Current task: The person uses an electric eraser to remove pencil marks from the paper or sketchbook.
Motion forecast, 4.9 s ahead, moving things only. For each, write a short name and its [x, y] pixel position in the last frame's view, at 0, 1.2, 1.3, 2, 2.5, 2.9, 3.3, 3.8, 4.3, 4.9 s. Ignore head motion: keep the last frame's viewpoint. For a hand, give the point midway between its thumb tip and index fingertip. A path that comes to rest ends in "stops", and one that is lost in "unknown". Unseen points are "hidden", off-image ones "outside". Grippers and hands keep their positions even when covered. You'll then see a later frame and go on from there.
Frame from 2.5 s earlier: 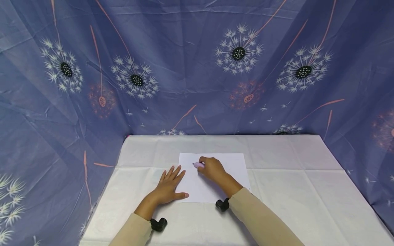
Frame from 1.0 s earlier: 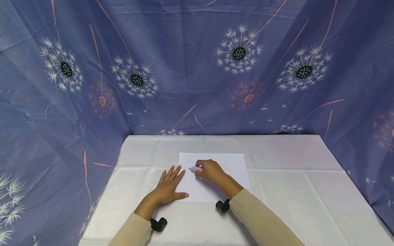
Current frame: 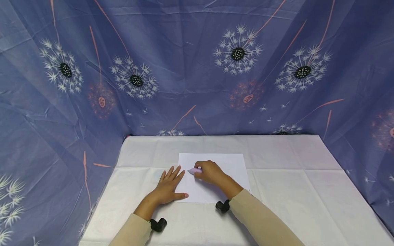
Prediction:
light purple electric eraser: [195, 171] [194, 175] [194, 175] [194, 177] [195, 174] [194, 177] [195, 177] [194, 179] stops
right hand: [198, 174] [198, 178] [198, 178] [197, 180] [198, 178] [197, 180] [197, 180] [197, 182] [197, 185] [198, 186]

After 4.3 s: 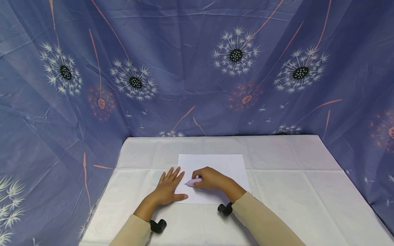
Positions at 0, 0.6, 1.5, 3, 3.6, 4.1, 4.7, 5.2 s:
light purple electric eraser: [193, 182] [193, 183] [193, 182] [194, 179] [193, 179] [194, 175] stops
right hand: [197, 186] [197, 187] [197, 186] [196, 183] [197, 182] [197, 179] stops

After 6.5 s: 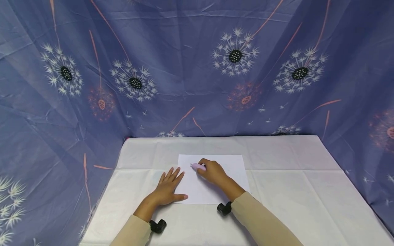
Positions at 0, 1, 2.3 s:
light purple electric eraser: [198, 167] [214, 165] hidden
right hand: [201, 169] [216, 166] unknown

